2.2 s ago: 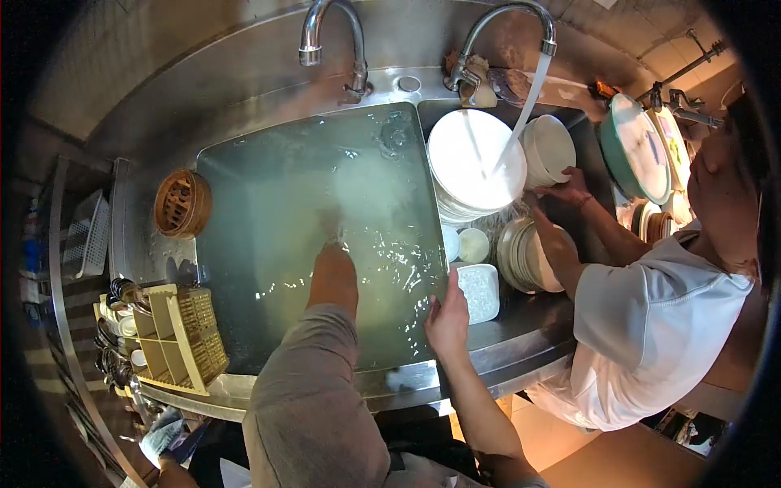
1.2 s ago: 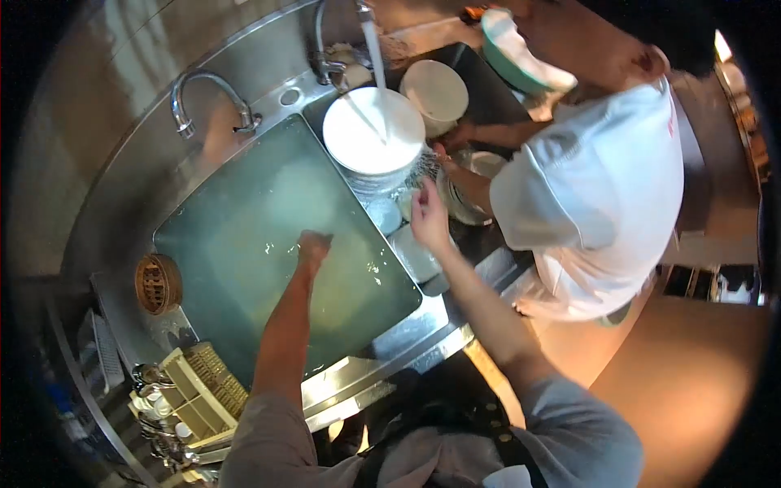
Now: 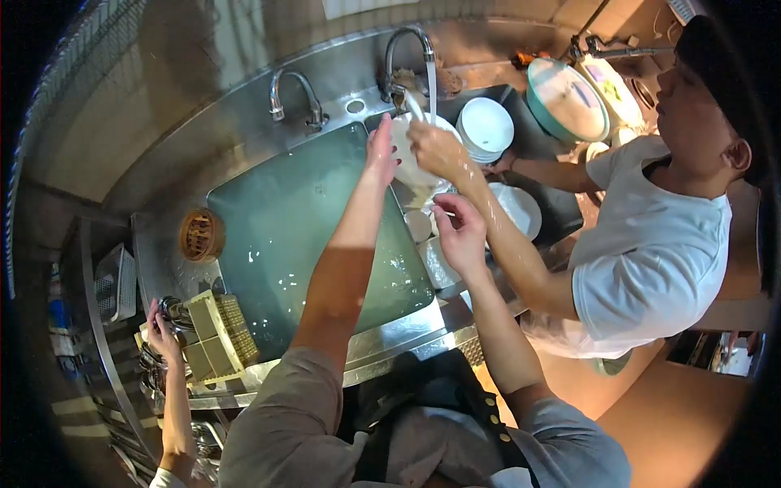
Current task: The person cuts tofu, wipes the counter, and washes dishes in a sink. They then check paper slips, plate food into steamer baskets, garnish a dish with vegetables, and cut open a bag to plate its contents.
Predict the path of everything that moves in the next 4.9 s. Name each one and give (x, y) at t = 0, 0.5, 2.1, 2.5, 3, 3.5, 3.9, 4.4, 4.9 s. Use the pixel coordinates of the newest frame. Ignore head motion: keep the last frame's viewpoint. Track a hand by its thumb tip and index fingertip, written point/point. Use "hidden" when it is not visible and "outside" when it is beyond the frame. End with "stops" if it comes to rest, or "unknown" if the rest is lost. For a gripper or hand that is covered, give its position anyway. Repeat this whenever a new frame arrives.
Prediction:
small round white plate: (417, 151) (374, 162) outside outside outside outside outside outside outside
left hand: (386, 111)/(386, 127) (349, 172)/(344, 157) outside outside outside outside outside outside outside
right hand: (439, 206)/(440, 196) (436, 206)/(433, 195) outside outside outside unknown

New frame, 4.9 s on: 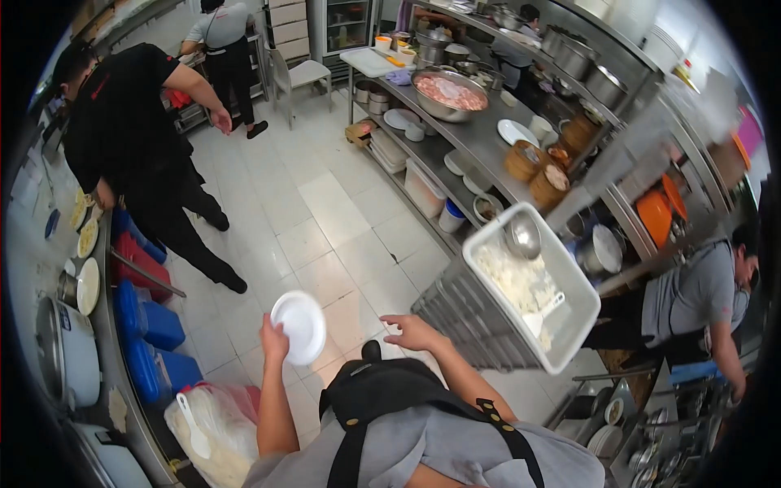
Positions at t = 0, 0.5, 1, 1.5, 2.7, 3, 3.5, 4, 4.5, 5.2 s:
small round white plate: (298, 327) (281, 237) (273, 152) (333, 55) (396, 41) (468, 52) (504, 112) (494, 88) (494, 88) (502, 105)
small purple cloth: (398, 77) (398, 77) (401, 78) (331, 47) (376, 50) (468, 71) (512, 123) (488, 63) (402, 42) (439, 45)
left hand: (277, 322)/(267, 309) (270, 216)/(266, 209) (265, 133)/(258, 131) (323, 44)/(325, 43) (396, 32)/(400, 34) (445, 40)/(446, 44) (419, 46)/(418, 50) (428, 33)/(431, 41) (408, 35)/(413, 37) (442, 44)/(441, 40)
right hand: (387, 334)/(384, 313) (382, 112)/(386, 105) (391, 73)/(399, 71) (329, 45)/(328, 40) (391, 33)/(395, 39) (470, 51)/(475, 57) (512, 113)/(519, 117) (482, 53)/(486, 58) (516, 115)/(520, 115) (496, 107)/(506, 104)

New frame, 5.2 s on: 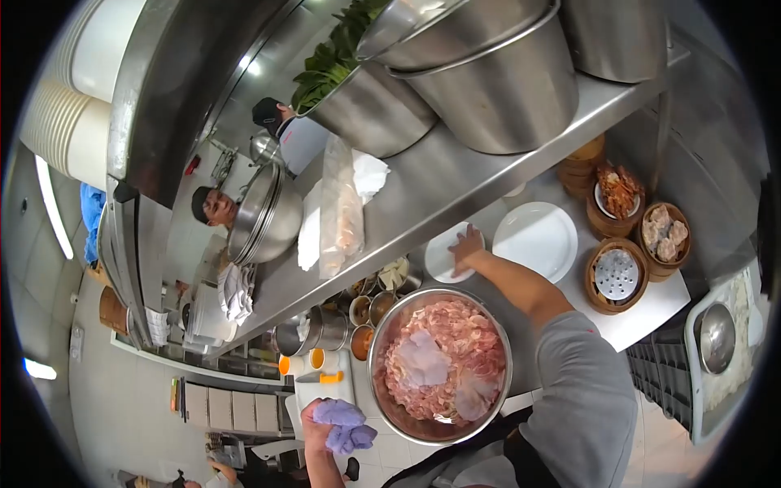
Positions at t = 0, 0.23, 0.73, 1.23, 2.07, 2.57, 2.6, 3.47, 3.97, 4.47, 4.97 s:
small round white plate: (453, 253) (453, 255) (457, 249) (457, 249) (457, 249) (457, 249) (457, 249) (442, 220) stops
small purple cloth: (343, 426) (344, 436) (358, 349) (440, 204) (409, 229) (456, 179) (463, 173) (410, 232) (420, 273) (420, 264) (338, 450)
left hand: (337, 411)/(329, 411) (337, 418)/(331, 418) (347, 357)/(353, 333) outside outside outside outside outside outside outside (335, 433)/(341, 419)
right hand: (456, 266)/(448, 239) (459, 272)/(451, 243) (400, 325)/(399, 321) (446, 195)/(448, 183) (416, 220)/(419, 214) (454, 181)/(458, 176) (460, 177)/(463, 173) (419, 222)/(418, 215) (433, 260)/(431, 253) (429, 253)/(433, 245) (307, 441)/(299, 430)

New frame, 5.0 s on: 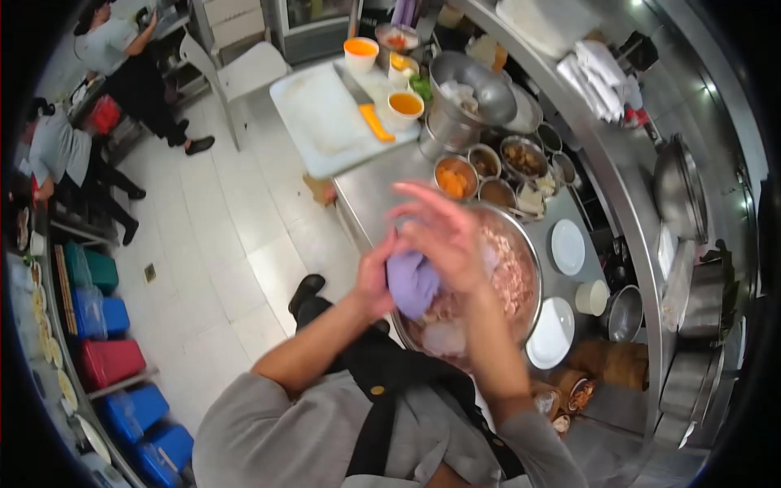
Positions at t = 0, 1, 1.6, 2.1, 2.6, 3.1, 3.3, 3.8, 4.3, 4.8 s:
small purple cloth: (412, 281) (288, 207) (391, 179) (399, 202) (301, 224) (378, 189) (336, 209) (383, 191) stops
white paper order slip: hidden hidden hidden hidden hidden (657, 11) (657, 11) (657, 11) (646, 0) (702, 91)
left hand: (397, 231)/(419, 228) (289, 186)/(304, 187) (382, 208)/(404, 187) (383, 232)/(400, 225) (310, 191)/(328, 201) (223, 259)/(232, 263) (207, 230)/(217, 224) outside outside outside
right hand: (409, 225)/(406, 189) (327, 226)/(319, 207) (332, 279)/(337, 267) (323, 283)/(328, 268) (327, 230)/(336, 211) (350, 172)/(367, 165) (338, 195)/(349, 185) (403, 20)/(428, 11) outside (714, 89)/(712, 96)

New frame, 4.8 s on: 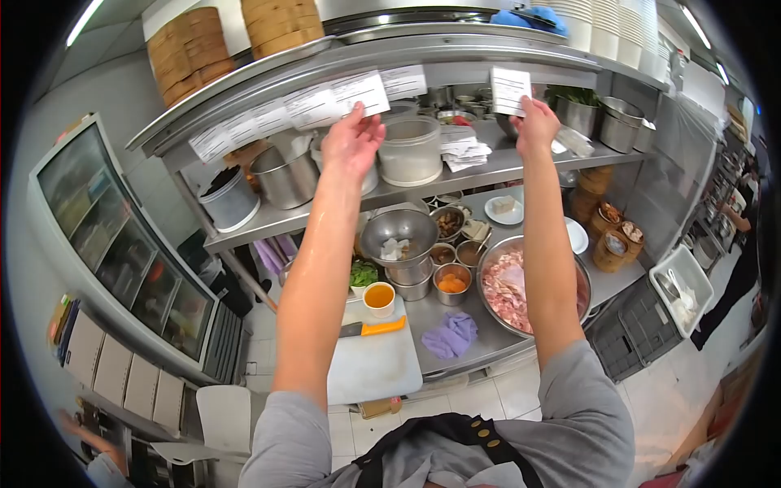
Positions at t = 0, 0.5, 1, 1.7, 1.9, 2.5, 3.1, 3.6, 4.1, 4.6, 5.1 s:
white paper order slip: (510, 91) (541, 77) stops
white paper order slip: (404, 82) (404, 82) (513, 84) (486, 120) hidden hidden hidden hidden hidden hidden hidden
white paper order slip: (361, 95) (358, 98) (452, 87) (457, 80) (457, 79) (475, 83) (487, 76) stops
white paper order slip: (312, 107) (312, 107) (312, 107) (312, 107) (312, 107) (377, 105) (448, 78) stops
white paper order slip: (273, 118) (273, 118) (273, 118) (273, 118) (273, 118) (273, 118) (273, 118) (273, 118) (329, 110) (409, 82) (408, 80)
white paper order slip: (242, 129) (242, 129) (242, 129) (242, 129) (242, 129) (242, 129) (242, 129) (242, 129) (265, 130) (363, 90) (364, 89)
left hand: (360, 101)/(362, 102) (360, 105)/(357, 105) (462, 93)/(461, 95) (466, 73)/(461, 83) (426, 133)/(424, 135) (369, 117)/(366, 119) (447, 101)/(445, 104) (263, 155)/(255, 151) (271, 142)/(269, 142) (365, 93)/(359, 101) (204, 152)/(200, 157)
right hand: (522, 90)/(521, 92) (498, 76)/(505, 84) (527, 88)/(525, 91) (491, 121)/(491, 101) (465, 90)/(465, 91) (486, 86)/(485, 88) (501, 94)/(504, 92) (387, 212)/(379, 203) (345, 119)/(346, 120) (418, 86)/(420, 88) (448, 192)/(447, 179)

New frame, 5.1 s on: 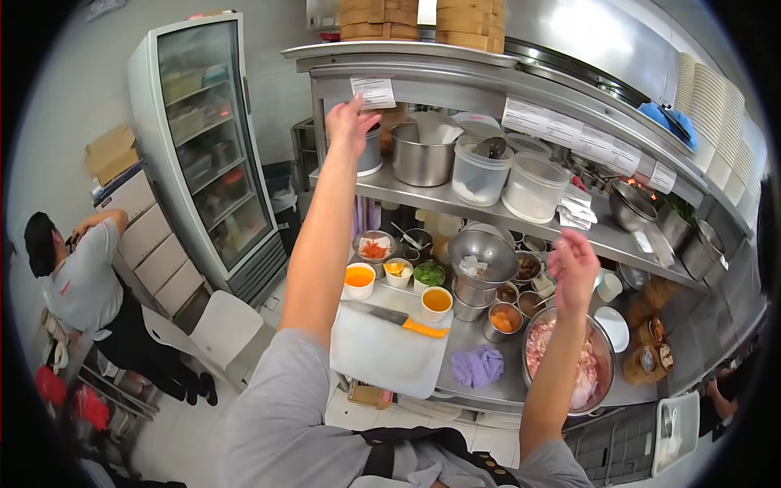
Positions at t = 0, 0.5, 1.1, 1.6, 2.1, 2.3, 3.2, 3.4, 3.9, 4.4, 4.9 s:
bamboo steamer with dish of orange-brown food: (647, 333) (647, 333) (647, 333) (647, 333) (651, 331) (654, 327) (531, 342) (371, 347) (256, 242) (279, 188) (283, 170)
white paper order slip: (373, 93) (489, 109) (517, 122) hidden hidden hidden hidden hidden hidden hidden hidden
left hand: (362, 95)/(352, 97) (492, 107)/(489, 108) (498, 295)/(497, 283) (653, 325)/(648, 322) (652, 324)/(649, 325) (655, 318)/(652, 319) (514, 341)/(504, 343) (347, 344)/(336, 349) (240, 239)/(237, 243) (267, 179)/(266, 186) (275, 168)/(276, 171)
right hand: (561, 239)/(564, 228) (474, 318)/(476, 303) (618, 376)/(622, 368) (626, 412)/(627, 410) (606, 437)/(607, 433) (596, 443)/(596, 440) (570, 358)/(568, 340) (457, 383)/(452, 366) (349, 333)/(342, 325) (315, 291)/(312, 282) (294, 331)/(297, 327)

